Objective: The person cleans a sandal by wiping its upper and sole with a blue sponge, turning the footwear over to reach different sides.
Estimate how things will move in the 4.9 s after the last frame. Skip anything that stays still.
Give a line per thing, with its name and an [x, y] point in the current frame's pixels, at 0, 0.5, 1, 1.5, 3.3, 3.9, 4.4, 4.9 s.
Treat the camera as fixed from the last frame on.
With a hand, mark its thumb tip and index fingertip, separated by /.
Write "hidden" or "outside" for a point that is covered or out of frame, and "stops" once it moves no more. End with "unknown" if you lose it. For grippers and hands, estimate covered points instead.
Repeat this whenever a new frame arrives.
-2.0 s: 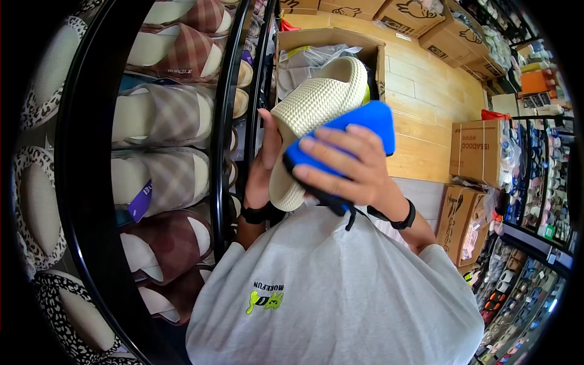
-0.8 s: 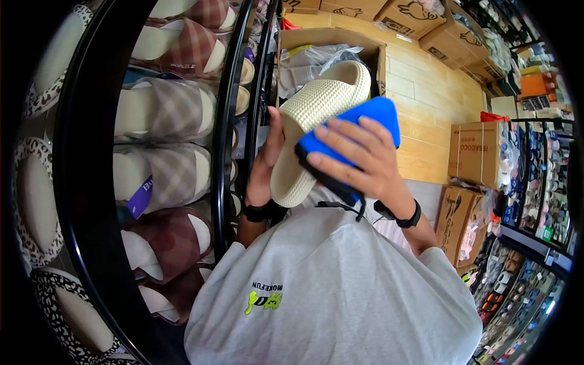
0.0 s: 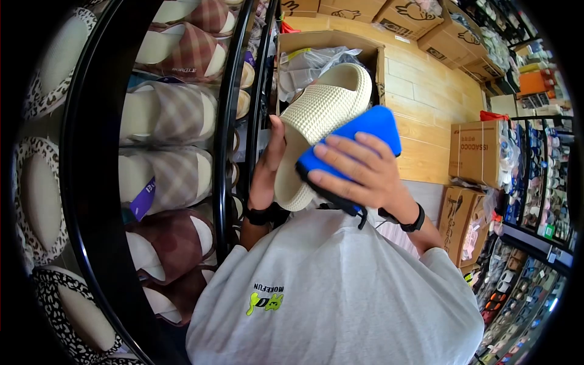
blue sponge with black edge: [350, 158] [361, 148] [369, 142] [375, 134] [361, 143] [356, 150] [351, 158] [354, 157]
left hand: [254, 116]/[320, 107] [253, 114]/[321, 104] [250, 119]/[319, 107] [244, 120]/[314, 104] [238, 113]/[309, 97] [250, 111]/[315, 102] unknown
right hand: [333, 175]/[312, 165] [336, 166]/[327, 144] [340, 159]/[334, 133] [338, 153]/[344, 119] [331, 161]/[324, 137] [325, 167]/[314, 149] [333, 169]/[314, 160] [337, 171]/[318, 163]

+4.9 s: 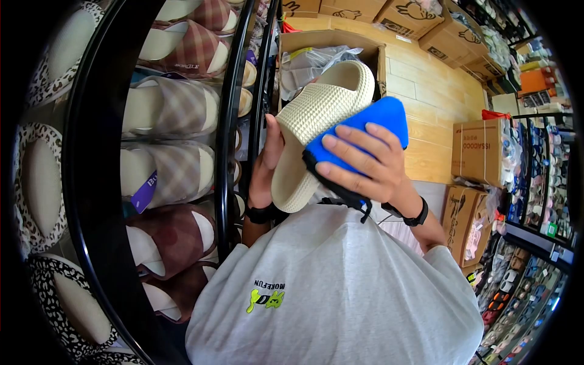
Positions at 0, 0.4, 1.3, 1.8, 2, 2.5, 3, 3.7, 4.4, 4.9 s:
cream textured slide sandal: hidden hidden [318, 125] [325, 119] [333, 119] [359, 106] [374, 104] [397, 101] stops
blue sponge with black edge: [356, 149] [365, 144] [363, 142] [359, 136] [381, 111] [406, 91] [418, 106] [439, 113] [448, 104] [443, 109]
right hand: [339, 163]/[320, 154] [338, 164]/[329, 144] [344, 160]/[327, 148] [343, 154]/[324, 142] [352, 135]/[355, 99] [383, 111]/[387, 79] [401, 130]/[404, 106] [413, 132]/[423, 99] [422, 126]/[431, 91] [415, 131]/[427, 95]

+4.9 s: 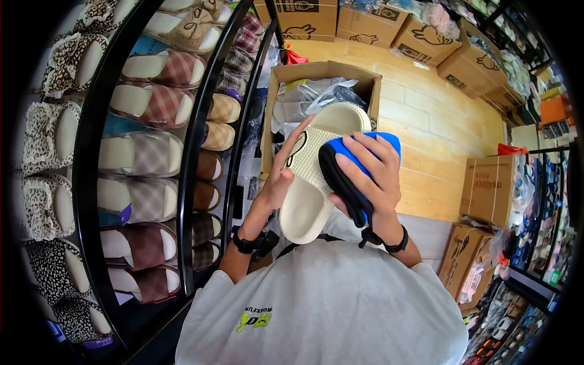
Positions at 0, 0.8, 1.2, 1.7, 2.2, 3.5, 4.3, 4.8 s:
cream textured slide sandal: [313, 164] [312, 157] [310, 157] [311, 163] [319, 166] hidden hidden [303, 175]
blue sponge with black edge: [360, 172] [359, 168] [350, 176] [357, 174] [357, 191] [358, 194] [342, 202] [354, 194]
left hand: [284, 169]/[313, 112] [283, 156]/[315, 112] [278, 163]/[308, 111] [294, 174]/[309, 116] [288, 183]/[313, 119] unknown
right hand: [320, 196]/[329, 160] [321, 185]/[328, 154] [317, 198]/[318, 171] [321, 195]/[325, 160] [320, 216]/[321, 189] [319, 216]/[322, 193] [309, 224]/[307, 203] [323, 215]/[323, 192]

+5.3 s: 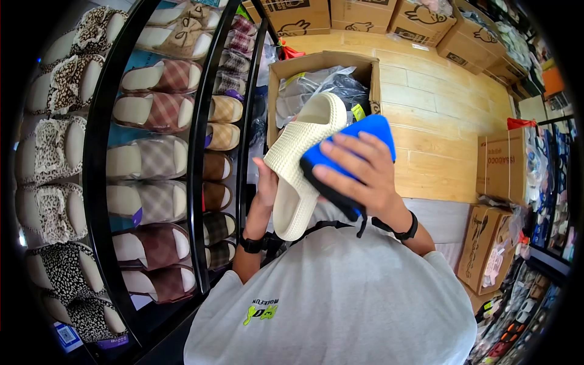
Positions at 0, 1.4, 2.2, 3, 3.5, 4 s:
cream textured slide sandal: [297, 157] hidden hidden hidden hidden [310, 162]
blue sponge with black edge: [349, 164] [358, 164] [352, 162] [347, 175] [356, 169] [361, 156]
right hand: [322, 189]/[315, 165] [327, 186]/[325, 159] [325, 189]/[324, 157] [327, 198]/[319, 183] [330, 192]/[328, 166] [332, 177]/[334, 144]

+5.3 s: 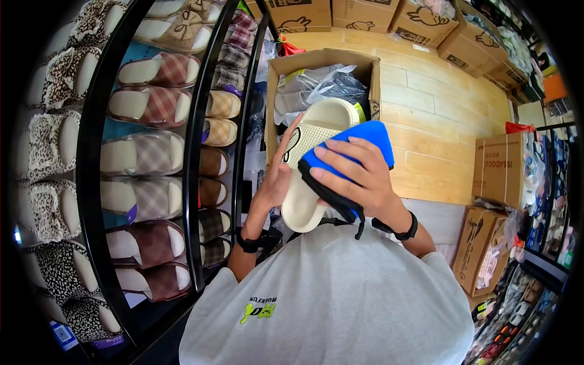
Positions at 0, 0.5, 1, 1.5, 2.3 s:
blue sponge with black edge: [348, 168] [352, 162] [360, 157] [357, 164] [351, 167]
right hand: [321, 190]/[315, 160] [323, 182]/[322, 152] [329, 177]/[332, 141] [326, 188]/[326, 154] [322, 190]/[321, 158]

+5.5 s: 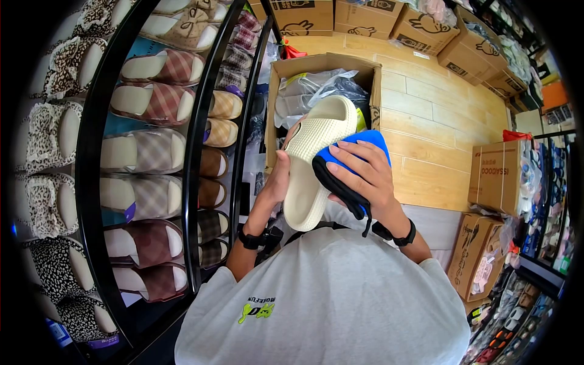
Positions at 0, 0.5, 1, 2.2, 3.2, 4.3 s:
right hand: [325, 194]/[325, 163] [321, 192]/[321, 163] [327, 182]/[328, 152] [326, 184]/[324, 155] [320, 189]/[318, 162] [320, 188]/[318, 158]

